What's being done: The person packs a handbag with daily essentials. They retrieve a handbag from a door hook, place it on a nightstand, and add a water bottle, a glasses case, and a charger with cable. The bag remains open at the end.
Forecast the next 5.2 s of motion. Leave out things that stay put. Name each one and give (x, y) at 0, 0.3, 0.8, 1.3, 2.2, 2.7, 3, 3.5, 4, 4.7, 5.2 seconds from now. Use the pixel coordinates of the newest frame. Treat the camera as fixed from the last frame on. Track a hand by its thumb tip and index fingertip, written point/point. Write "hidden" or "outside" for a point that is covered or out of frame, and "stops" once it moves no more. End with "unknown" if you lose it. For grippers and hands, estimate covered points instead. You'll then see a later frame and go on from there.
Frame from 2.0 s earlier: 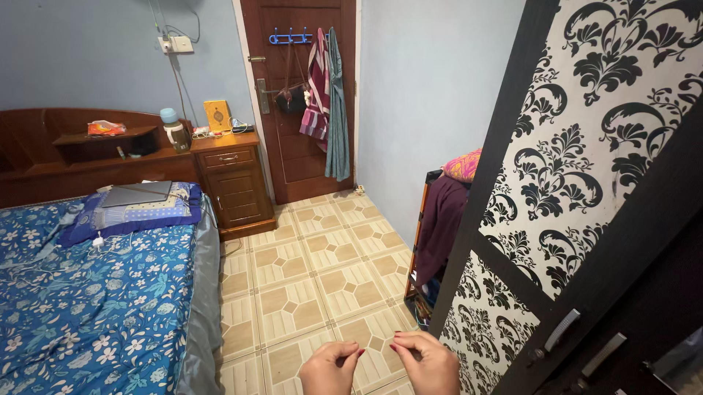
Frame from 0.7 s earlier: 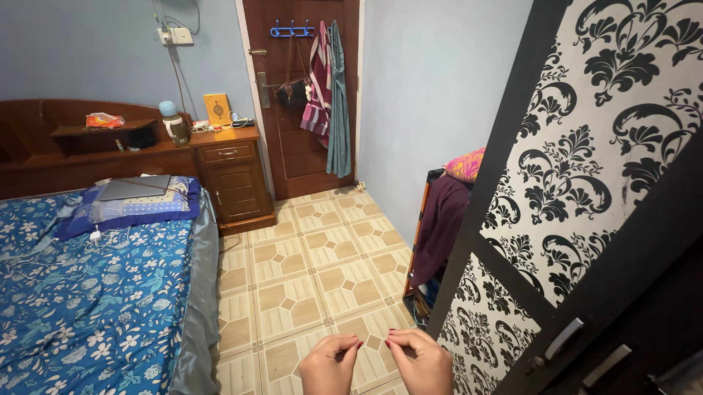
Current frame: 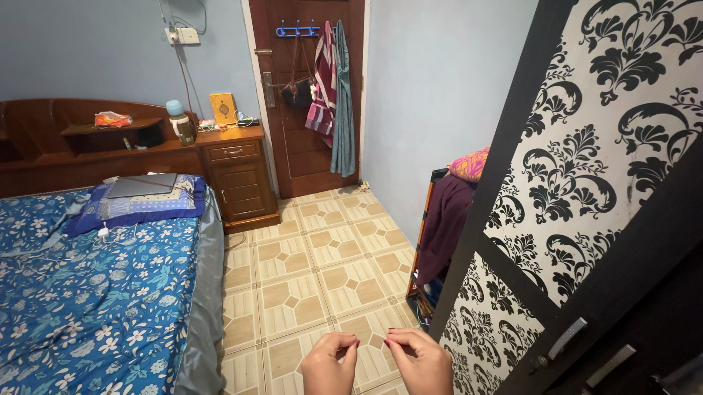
left hand: (354, 343)/(352, 337) (358, 343)/(355, 327) (370, 333)/(362, 307) (339, 313)/(333, 290) (293, 213)/(290, 200) (298, 164)/(293, 155) (296, 153)/(292, 142) (293, 126)/(291, 119) (305, 106)/(303, 100) (305, 82)/(302, 77) (303, 61)/(294, 51)
right hand: (391, 340)/(389, 335) (394, 338)/(386, 328) (390, 341)/(394, 308) (353, 314)/(357, 285) (303, 210)/(307, 192) (310, 169)/(312, 154) (305, 155)/(307, 141) (305, 133)/(309, 121) (311, 111)/(313, 101) (308, 84)/(308, 75) (309, 62)/(313, 55)

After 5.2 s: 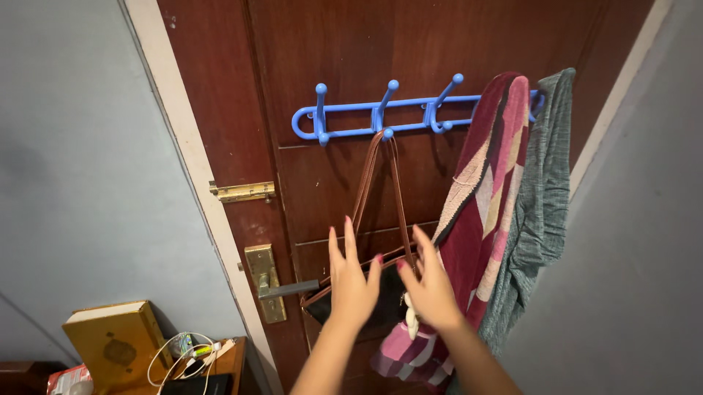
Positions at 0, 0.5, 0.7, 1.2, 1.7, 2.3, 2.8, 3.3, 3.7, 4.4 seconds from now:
black handbag with brown straps: (373, 307) (369, 301) (370, 300) (370, 296) (373, 285) (374, 301) (310, 369) outside outside outside
left hand: (378, 259)/(345, 221) (352, 244)/(352, 236) (346, 242)/(356, 240) (334, 239)/(343, 235) (337, 228)/(342, 221) (338, 226)/(348, 219) (264, 292)/(271, 283) (154, 361)/(156, 347) (56, 393)/(59, 380) outside/(32, 389)
right hand: (400, 263)/(415, 228) (399, 233)/(401, 220) (394, 231)/(391, 222) (392, 221)/(390, 211) (400, 205)/(397, 194) (414, 218)/(407, 207) (332, 299)/(321, 286) (225, 366)/(208, 358) outside/(107, 390) outside

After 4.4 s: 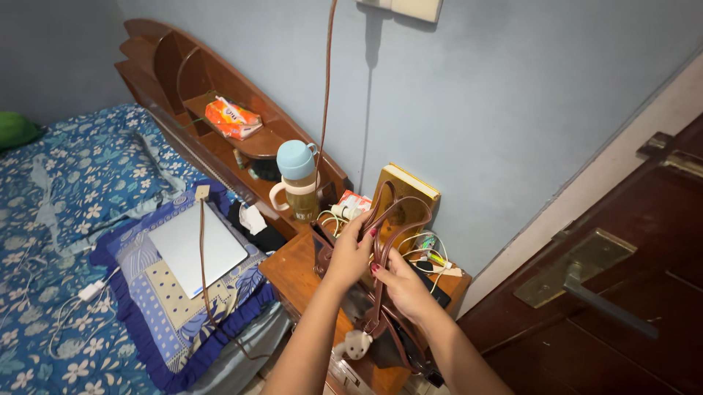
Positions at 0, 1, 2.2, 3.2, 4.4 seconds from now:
black handbag with brown straps: (368, 316) (363, 307) (355, 305) (343, 303) (342, 307)
left hand: (371, 234)/(369, 214) (347, 262)/(342, 253) (331, 287)/(313, 278) (303, 303)/(297, 307) (319, 297)/(310, 303)
right hand: (374, 268)/(369, 244) (373, 271)/(366, 250) (366, 279)/(364, 269) (360, 274)/(356, 261) (360, 270)/(375, 256)

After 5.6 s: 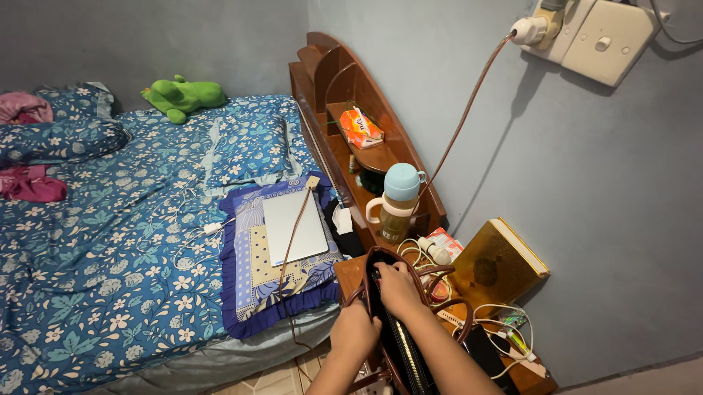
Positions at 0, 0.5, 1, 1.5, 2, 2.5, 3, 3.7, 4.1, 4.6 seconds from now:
left hand: (379, 320)/(362, 314) (381, 326)/(372, 268) (379, 300)/(368, 270) (383, 272)/(378, 260) (379, 278)/(388, 268) (382, 274)/(392, 272) (380, 278)/(389, 270) (387, 291)/(388, 270) (383, 296)/(387, 275) (381, 289)/(385, 275)
right hand: (382, 280)/(378, 264) (381, 274)/(374, 260) (379, 275)/(378, 257) (388, 268)/(386, 261) (392, 274)/(392, 269) (396, 277)/(394, 273) (402, 301)/(402, 299) (401, 282)/(399, 278) (403, 293)/(400, 292) (412, 317)/(409, 317)

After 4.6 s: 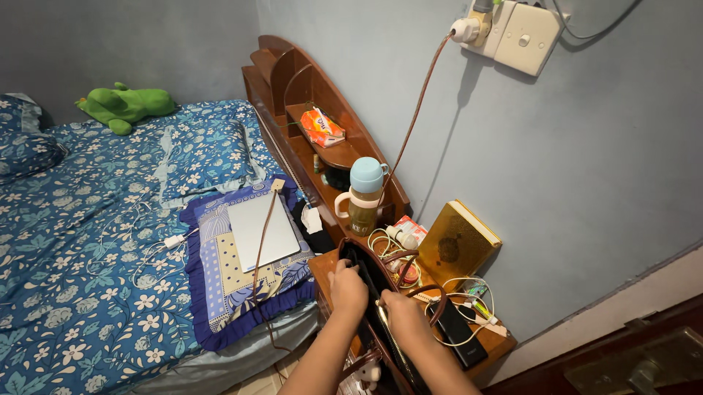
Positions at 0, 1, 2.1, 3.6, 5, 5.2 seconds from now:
black handbag with brown straps: (376, 316) (376, 305) (382, 308) (375, 300) stops
left hand: (356, 281)/(358, 267) (370, 307)/(367, 284) (376, 302)/(367, 283) (374, 311)/(369, 295) (371, 313)/(369, 297) (367, 314)/(363, 300)
right hand: (388, 302)/(385, 302) (385, 292)/(383, 291) (400, 313)/(397, 310) (419, 342)/(415, 341) (393, 318)/(379, 297) (399, 314)/(384, 293)

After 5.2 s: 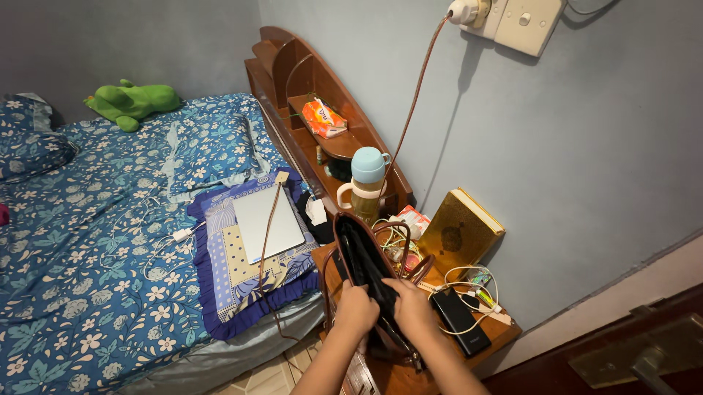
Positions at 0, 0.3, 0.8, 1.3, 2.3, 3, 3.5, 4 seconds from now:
left hand: (369, 299)/(365, 286) (359, 304)/(355, 307) (358, 298)/(351, 312) (351, 308)/(341, 319) (349, 302)/(336, 277) (364, 292)/(352, 270) (364, 294)/(354, 270) (355, 299)/(342, 276)
right hand: (400, 299)/(385, 279) (409, 293)/(394, 274) (427, 285)/(418, 262) (431, 297)/(429, 270) (426, 284)/(426, 263) (416, 284)/(429, 256) (414, 288)/(431, 257) (401, 291)/(411, 267)

